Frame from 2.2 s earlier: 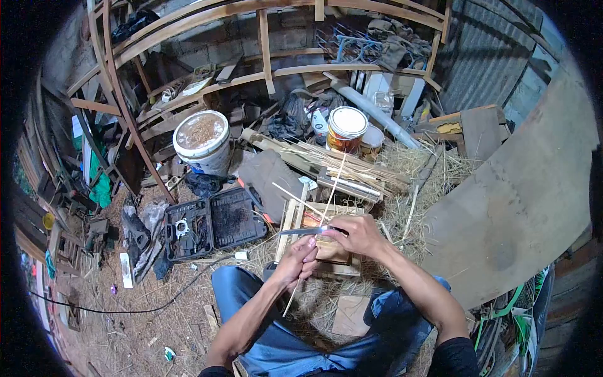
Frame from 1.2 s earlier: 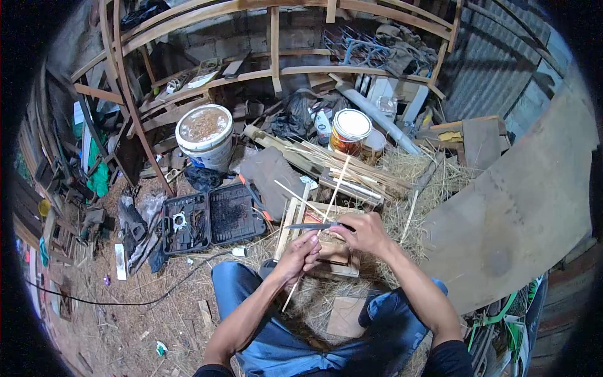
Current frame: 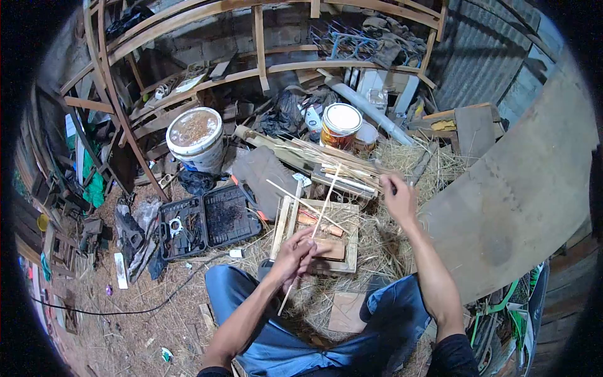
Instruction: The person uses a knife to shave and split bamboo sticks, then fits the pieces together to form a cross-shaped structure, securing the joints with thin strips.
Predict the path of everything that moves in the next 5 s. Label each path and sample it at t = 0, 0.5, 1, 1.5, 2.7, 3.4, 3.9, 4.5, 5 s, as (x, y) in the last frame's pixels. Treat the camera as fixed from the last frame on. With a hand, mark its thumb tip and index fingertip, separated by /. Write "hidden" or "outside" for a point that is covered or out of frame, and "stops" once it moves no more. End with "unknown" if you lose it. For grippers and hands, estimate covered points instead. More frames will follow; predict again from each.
knife with black handle: (387, 178) (325, 211) (372, 187) (351, 201) (357, 185) (315, 226) (349, 185) (352, 195) (322, 223)
left hand: (313, 240)/(315, 227) (314, 233)/(319, 219) (312, 235)/(314, 222) (317, 239)/(324, 228) (316, 238)/(323, 231) (310, 227)/(317, 226) (317, 234)/(325, 226) (317, 239)/(326, 233) (316, 234)/(319, 229)
right hand: (382, 178)/(382, 181) (338, 211)/(343, 207) (370, 188)/(370, 185) (354, 200)/(358, 199) (364, 186)/(367, 186) (327, 225)/(331, 221) (354, 190)/(359, 188) (366, 185)/(367, 187) (335, 221)/(338, 219)

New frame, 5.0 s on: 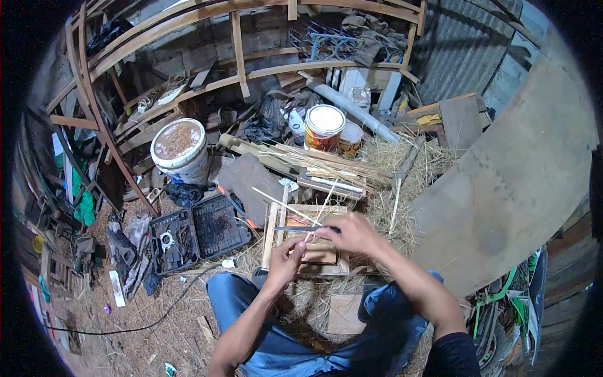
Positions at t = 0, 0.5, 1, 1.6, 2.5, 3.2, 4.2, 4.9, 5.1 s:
thin bamboo stick: (301, 245) (294, 248) (301, 251) (301, 242) (297, 248) (297, 245) (301, 240) (290, 206) (282, 214)
knife with black handle: (309, 229) (362, 189) (336, 205) (315, 218) (393, 174) (352, 193) (304, 234) (322, 198) (308, 223)
left hand: (303, 240)/(307, 235) (299, 242)/(301, 238) (303, 243)/(304, 240) (302, 241)/(306, 238) (299, 242)/(306, 245) (301, 235)/(307, 240) (303, 236)/(311, 236) (299, 216)/(302, 211) (286, 216)/(290, 214)
right hand: (322, 227)/(325, 224) (368, 189)/(371, 192) (344, 204)/(349, 204) (331, 215)/(332, 211) (389, 173)/(390, 173) (358, 195)/(359, 196) (322, 230)/(325, 226) (325, 216)/(327, 211) (311, 236)/(316, 232)

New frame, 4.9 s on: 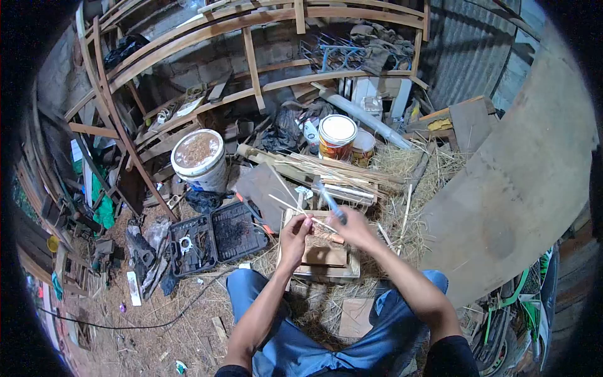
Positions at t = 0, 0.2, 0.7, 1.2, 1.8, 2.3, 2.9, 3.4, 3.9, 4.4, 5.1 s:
thin bamboo stick: (301, 209) (293, 217) (265, 216) (282, 229) (294, 237) (303, 237) (310, 246) (314, 230) (312, 235) (310, 233) (302, 236)
knife with black handle: (331, 202) (318, 225) (334, 252) (314, 236) (312, 248) (321, 263) (319, 260) (326, 239) (322, 246) (331, 256) (323, 250)
left hand: (309, 218)/(312, 214) (297, 219)/(301, 216) (265, 208)/(263, 202) (280, 224)/(279, 222) (290, 232)/(289, 229) (303, 237)/(299, 231) (309, 249)/(312, 243) (308, 236)/(313, 230) (303, 241)/(311, 231) (310, 232)/(309, 228) (305, 236)/(304, 234)
right hand: (333, 218)/(335, 214) (320, 237)/(325, 234) (340, 250)/(340, 255) (319, 248)/(321, 248) (319, 258)/(322, 259) (323, 268)/(325, 262) (326, 270)/(328, 257) (331, 260)/(333, 242) (331, 266)/(333, 250) (338, 273)/(339, 267) (330, 266)/(331, 262)

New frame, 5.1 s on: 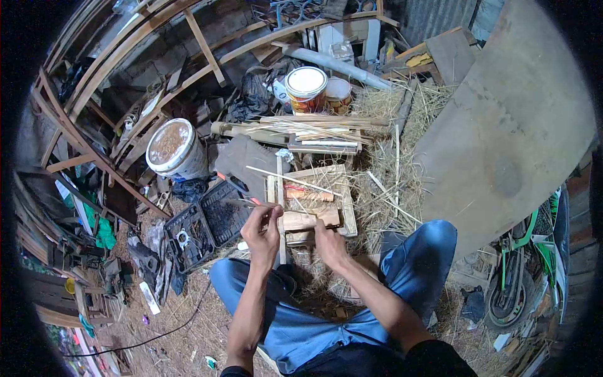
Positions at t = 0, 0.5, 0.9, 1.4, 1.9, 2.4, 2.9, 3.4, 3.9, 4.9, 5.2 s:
thin bamboo stick: (273, 207) (265, 210) (264, 208) (275, 211) (267, 209) (222, 206) (238, 211) (252, 187) (271, 207) (255, 172) (251, 178)
knife with black handle: (309, 214) (322, 220) (307, 208) (313, 216) (284, 201) (318, 226) (302, 219) (293, 221) (324, 200) (314, 193) (323, 182)
left hand: (276, 206)/(275, 205) (263, 206)/(263, 205) (264, 207)/(264, 204) (282, 210)/(280, 206) (278, 208)/(275, 205) (234, 203)/(232, 199) (215, 196)/(218, 191) (263, 198)/(267, 192) (288, 207)/(290, 207) (281, 186)/(279, 181) (282, 195)/(282, 194)
right hand: (320, 230)/(321, 226) (329, 232)/(330, 228) (316, 227)/(321, 225) (317, 230)/(321, 230) (300, 226)/(302, 223) (326, 238)/(330, 237) (307, 232)/(308, 236) (291, 234)/(295, 235) (332, 214)/(338, 207) (314, 210)/(320, 209) (329, 195)/(334, 197)

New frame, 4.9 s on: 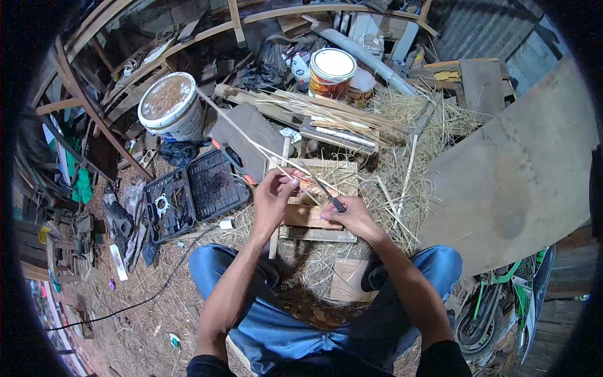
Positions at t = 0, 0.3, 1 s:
thin bamboo stick: (267, 156) (260, 162) (284, 189)
knife with black handle: (327, 192) (339, 182) (321, 209)
left hand: (295, 179)/(294, 172) (295, 190)/(293, 188) (317, 205)/(315, 201)
right hand: (324, 212)/(328, 210) (344, 199)/(347, 201) (326, 229)/(329, 228)

